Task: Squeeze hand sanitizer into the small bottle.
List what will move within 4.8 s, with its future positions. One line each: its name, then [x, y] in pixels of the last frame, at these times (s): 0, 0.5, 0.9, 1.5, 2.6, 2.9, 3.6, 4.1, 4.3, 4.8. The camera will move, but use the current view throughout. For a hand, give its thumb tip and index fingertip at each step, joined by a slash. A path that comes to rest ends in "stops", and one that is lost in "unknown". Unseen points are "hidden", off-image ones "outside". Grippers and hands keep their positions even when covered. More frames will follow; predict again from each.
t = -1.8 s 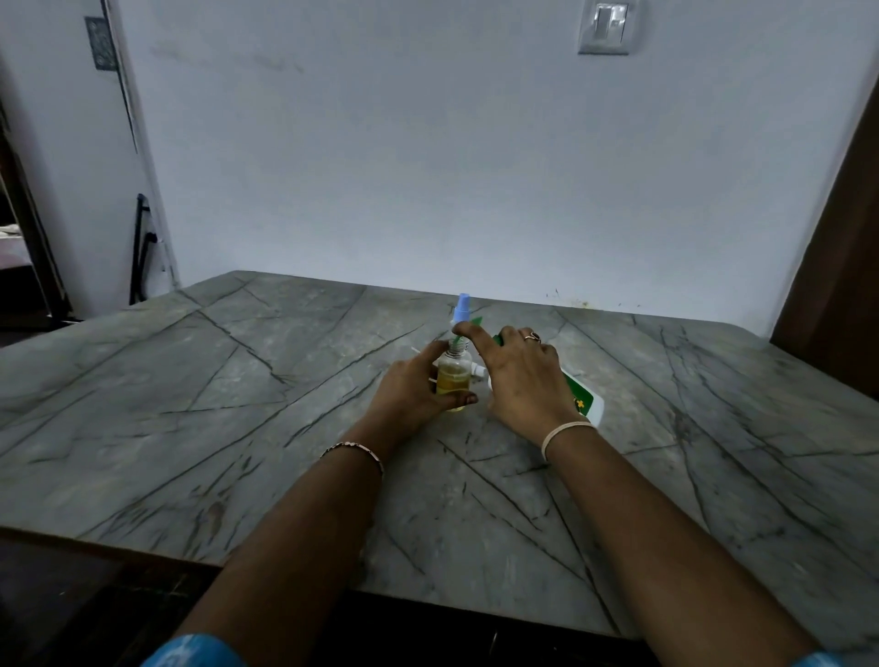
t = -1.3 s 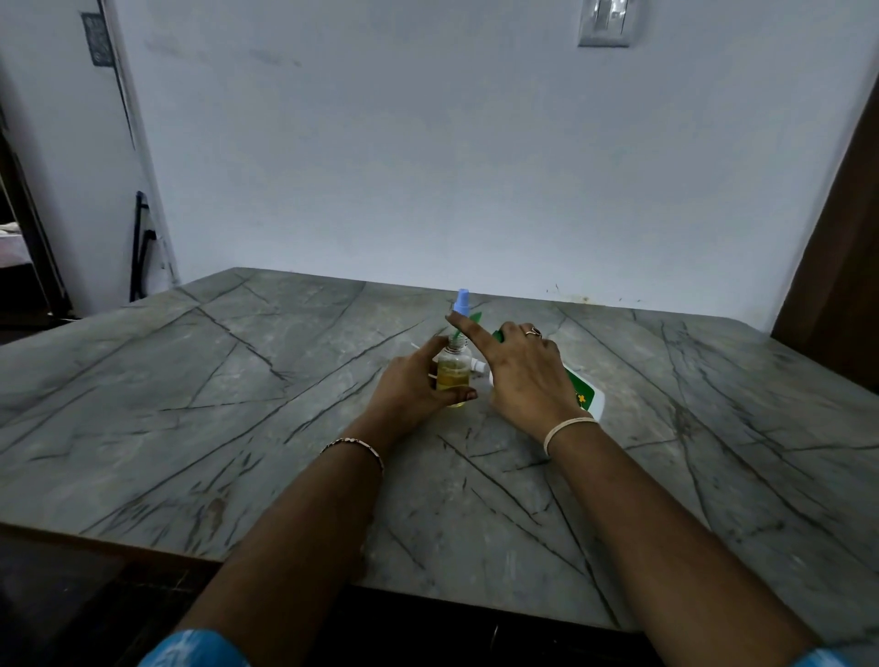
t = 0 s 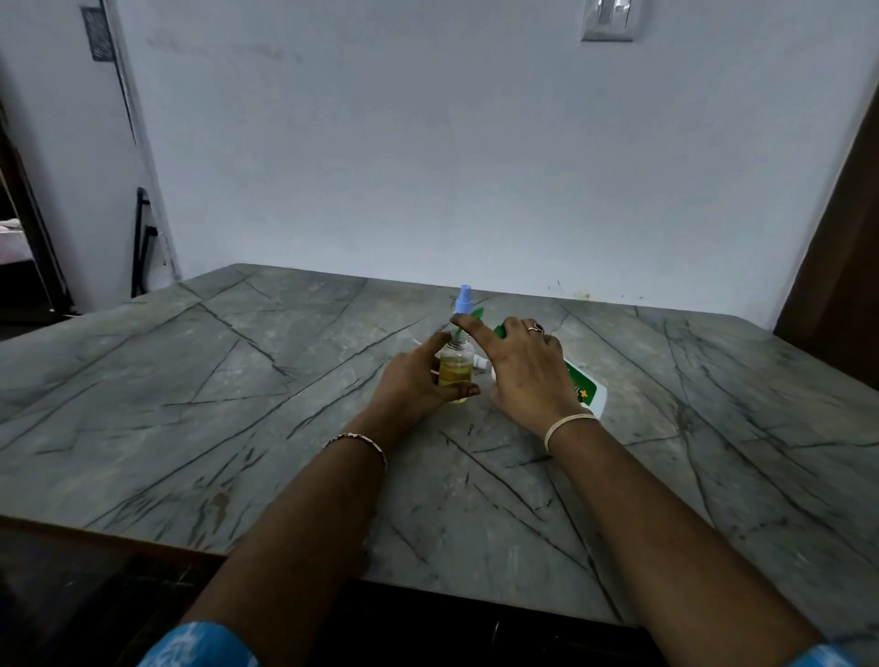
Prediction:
left hand: [479, 387]/[449, 327] [479, 387]/[451, 328] [479, 386]/[451, 328] [479, 385]/[452, 327] [480, 388]/[455, 331] [479, 387]/[453, 328] [476, 393]/[455, 358] stops

